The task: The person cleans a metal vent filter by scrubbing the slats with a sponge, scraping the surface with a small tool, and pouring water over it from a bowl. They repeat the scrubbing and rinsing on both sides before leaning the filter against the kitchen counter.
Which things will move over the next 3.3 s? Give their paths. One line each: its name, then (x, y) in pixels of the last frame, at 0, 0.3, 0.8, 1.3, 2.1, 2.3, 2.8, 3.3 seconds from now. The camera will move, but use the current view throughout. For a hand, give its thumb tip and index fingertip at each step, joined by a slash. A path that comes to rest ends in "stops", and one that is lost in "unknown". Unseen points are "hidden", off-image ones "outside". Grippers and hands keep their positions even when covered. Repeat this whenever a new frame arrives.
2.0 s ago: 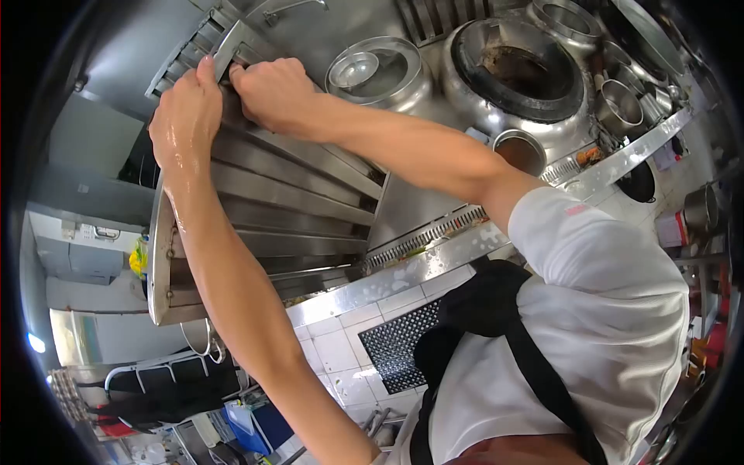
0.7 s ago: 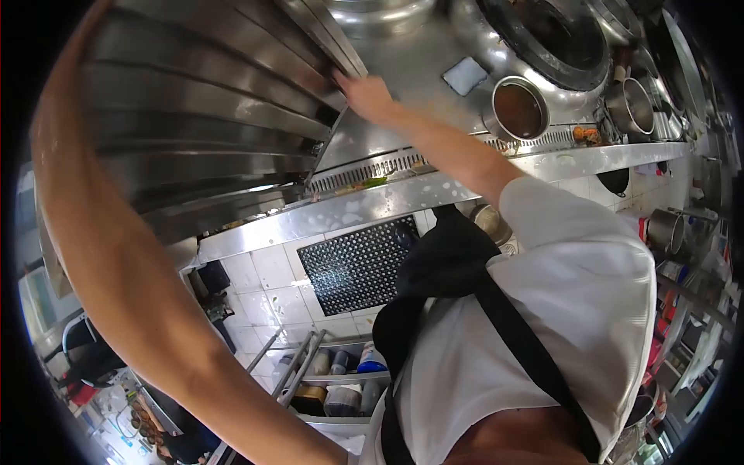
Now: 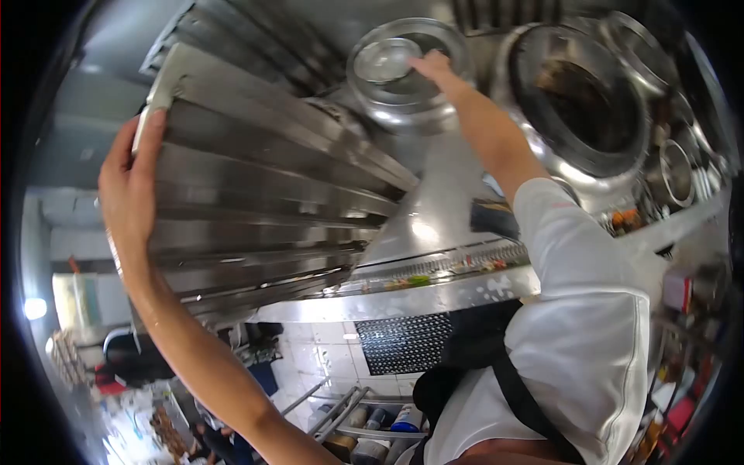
slatted steel vent filter: (262, 192) (239, 190) (234, 206) (247, 239) (245, 257) (260, 253) (247, 248) (233, 280)
small steel bowl: (386, 59) (386, 58) (397, 63) (359, 133) (248, 201) (203, 121) (454, 76) hidden
left hand: (156, 113)/(150, 116) (157, 120)/(149, 115) (186, 157)/(147, 116) (181, 161)/(137, 123) (152, 217)/(126, 189) (153, 215)/(122, 191) (153, 301)/(139, 291) (172, 319)/(164, 301)
right hand: (407, 60)/(426, 60) (416, 55)/(416, 56) (426, 66)/(425, 68) (431, 22)/(454, 52) (305, 79)/(333, 36) outside/(308, 12) (465, 80)/(461, 77) (350, 93)/(312, 104)

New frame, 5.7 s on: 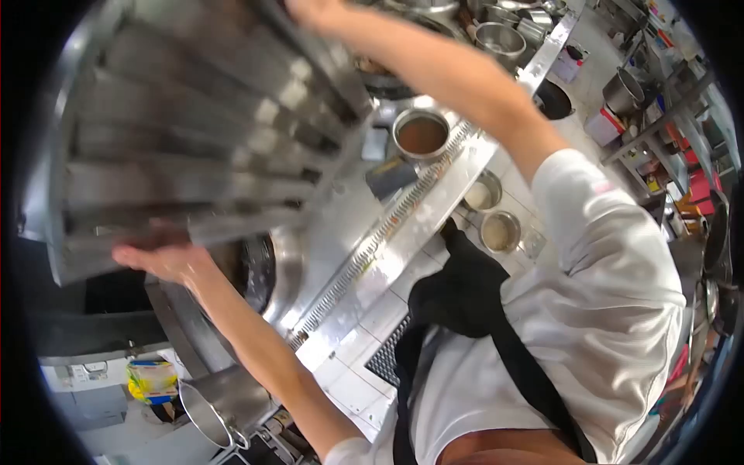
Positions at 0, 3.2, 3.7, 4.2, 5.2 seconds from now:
slatted steel vent filter: (198, 128) (217, 139) (232, 162) (255, 164) (223, 190)
left hand: (119, 249)/(119, 235) (162, 234)/(186, 230) (176, 241)/(199, 259) (196, 275)/(198, 285) (165, 300)/(180, 286)
right hand: outside outside outside outside (466, 5)/outside

